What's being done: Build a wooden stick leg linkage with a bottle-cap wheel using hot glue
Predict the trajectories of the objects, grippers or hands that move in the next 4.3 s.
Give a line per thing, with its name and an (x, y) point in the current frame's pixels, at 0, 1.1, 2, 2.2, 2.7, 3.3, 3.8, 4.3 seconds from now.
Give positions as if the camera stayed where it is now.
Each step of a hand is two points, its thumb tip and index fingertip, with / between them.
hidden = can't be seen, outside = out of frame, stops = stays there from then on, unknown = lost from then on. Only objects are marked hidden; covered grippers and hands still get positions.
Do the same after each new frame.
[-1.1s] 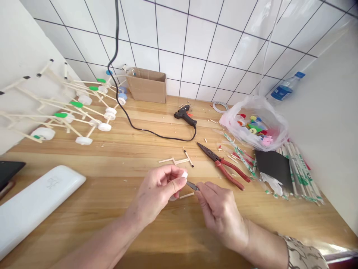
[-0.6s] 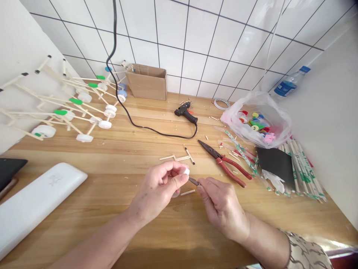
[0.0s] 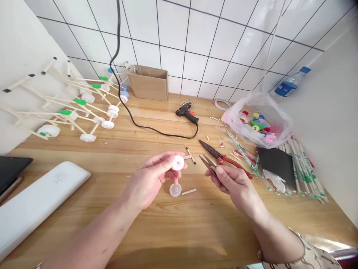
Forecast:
white plastic bottle cap: (178, 163) (202, 183) (206, 177) stops
white plastic bottle cap: (176, 190) (175, 190) (181, 180) (180, 180) (180, 182) (181, 179) (183, 178) (184, 177)
small metal thread snips: (211, 167) (209, 176) (204, 183) (203, 184) (200, 186) (202, 186) stops
left hand: (179, 158)/(184, 156) (173, 197)/(176, 192) (180, 184)/(188, 178) (181, 185)/(188, 177) (179, 186)/(185, 181) (185, 190)/(189, 175) (186, 189)/(194, 174) (189, 187)/(195, 172)
right hand: (214, 168)/(204, 181) (203, 179)/(208, 188) (206, 185)/(207, 196) (207, 186)/(211, 202) (203, 189)/(200, 193) (206, 188)/(200, 187) (208, 189)/(203, 186) (208, 188)/(204, 185)

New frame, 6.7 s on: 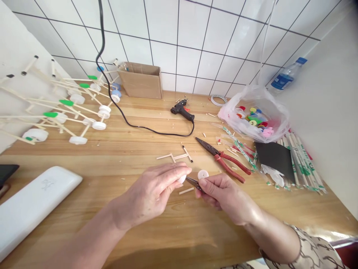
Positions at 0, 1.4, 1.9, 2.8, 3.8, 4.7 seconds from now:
white plastic bottle cap: (203, 175) (203, 175) (203, 175) (203, 175) (203, 179) (196, 176)
white plastic bottle cap: (182, 178) (178, 167) (178, 163) (177, 166) (183, 167) (188, 172)
small metal thread snips: (196, 185) (202, 175) (201, 175) (217, 157) hidden (241, 191)
left hand: (178, 180)/(192, 173) (181, 171)/(186, 162) (178, 164)/(184, 155) (182, 169)/(182, 159) (189, 167)/(186, 165) (189, 170)/(193, 164)
right hand: (198, 178)/(199, 200) (207, 179)/(205, 189) (203, 180)/(199, 177) (220, 161)/(221, 164) (208, 172)/(206, 172) (196, 180)/(196, 172)

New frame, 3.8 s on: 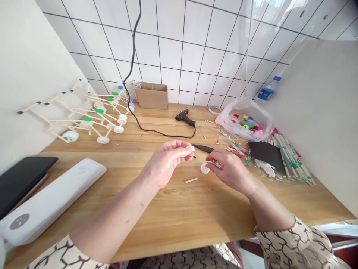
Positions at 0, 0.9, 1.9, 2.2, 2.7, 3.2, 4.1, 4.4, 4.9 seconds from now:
white plastic bottle cap: (205, 168) (199, 160) (199, 162) (199, 161) (200, 162) (200, 159) (197, 161) stops
white plastic bottle cap: (190, 149) (193, 159) (196, 163) (196, 162) (196, 162) (197, 160) (195, 162) stops
left hand: (195, 149)/(192, 148) (194, 156)/(197, 153) (200, 163)/(200, 159) (201, 164)/(200, 159) (200, 163)/(201, 159) (201, 160)/(200, 157) (201, 164)/(207, 158) (197, 167)/(205, 163) (199, 167)/(203, 160)
right hand: (209, 163)/(208, 163) (200, 166)/(200, 158) (199, 167)/(199, 162) (199, 167)/(199, 162) (200, 167)/(200, 163) (198, 166)/(201, 162) (195, 161)/(196, 163) (197, 164)/(197, 164) (200, 163)/(200, 163)

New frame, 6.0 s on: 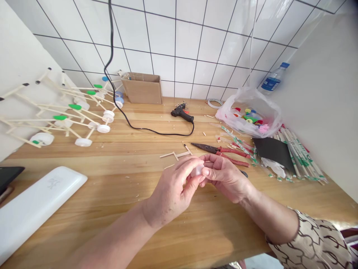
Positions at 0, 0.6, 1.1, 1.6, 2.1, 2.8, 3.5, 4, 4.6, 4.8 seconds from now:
white plastic bottle cap: (200, 170) (201, 171) (200, 166) (188, 158) (190, 161) (194, 167) (198, 172) (202, 173) (200, 171) (201, 174)
white plastic bottle cap: (195, 171) (196, 172) (195, 166) (182, 156) (184, 160) (189, 165) (192, 170) (195, 173) (193, 171) (193, 176)
short wooden stick: (191, 185) (191, 185) (191, 185) (189, 187) (200, 166) (201, 169) (203, 174) hidden hidden hidden
left hand: (200, 174)/(206, 163) (201, 176)/(207, 158) (202, 173)/(205, 157) (186, 157)/(191, 147) (189, 159)/(194, 150) (194, 167)/(198, 156) (199, 173)/(201, 164) (204, 176)/(206, 165) (201, 176)/(202, 164) (203, 179)/(205, 167)
right hand: (201, 170)/(198, 164) (203, 174)/(199, 163) (204, 167)/(199, 159) (193, 185)/(192, 187) (207, 174)/(203, 172) (211, 175)/(202, 175) (212, 179)/(203, 181) (204, 174)/(197, 181) (205, 172)/(201, 176) (206, 175)/(200, 179)

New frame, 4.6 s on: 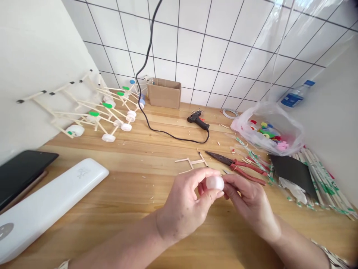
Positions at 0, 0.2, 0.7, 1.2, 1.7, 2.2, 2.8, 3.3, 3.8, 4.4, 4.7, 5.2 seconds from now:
short wooden stick: hidden hidden hidden hidden hidden hidden hidden hidden (224, 185) (218, 181) (218, 181) (218, 184)
left hand: (220, 189)/(222, 177) (222, 193)/(224, 180) (221, 189)/(222, 177) (223, 193)/(222, 176) (221, 191)/(222, 178) (220, 193)/(221, 180) (224, 189)/(221, 174) (218, 186)/(220, 175) (220, 184)/(221, 172) (219, 180)/(221, 172) (219, 180)/(223, 174) (225, 187)/(224, 178)
right hand: (222, 185)/(218, 189) (222, 188)/(216, 192) (220, 187)/(216, 193) (224, 187)/(218, 192) (223, 186)/(218, 192) (224, 190)/(218, 194) (222, 184)/(219, 193) (221, 186)/(218, 194) (226, 191)/(221, 195) (228, 186)/(223, 193) (229, 188)/(222, 192) (229, 192)/(221, 194)

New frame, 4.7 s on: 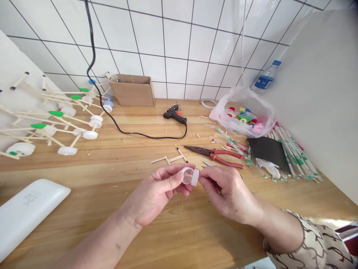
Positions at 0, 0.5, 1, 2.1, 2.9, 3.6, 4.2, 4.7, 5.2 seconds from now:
white plastic bottle cap: (195, 178) (194, 180) (196, 186) (196, 186) (198, 184) (201, 195) (200, 197) (196, 181) (193, 180)
white plastic bottle cap: (187, 176) (187, 177) (189, 185) (188, 187) (189, 186) (192, 194) (192, 196) (189, 182) (185, 179)
left hand: (188, 175)/(194, 167) (193, 181)/(195, 172) (197, 194)/(197, 178) (201, 194)/(196, 179) (203, 196)/(196, 177) (204, 202)/(195, 196) (204, 205)/(195, 203) (202, 190)/(195, 185) (192, 184)/(193, 178)
right hand: (203, 180)/(197, 185) (203, 184)/(196, 187) (199, 184)/(196, 197) (204, 186)/(193, 190) (202, 183)/(193, 189) (199, 190)/(196, 203) (197, 192)/(201, 208) (196, 181)/(199, 197) (197, 184)/(190, 190)

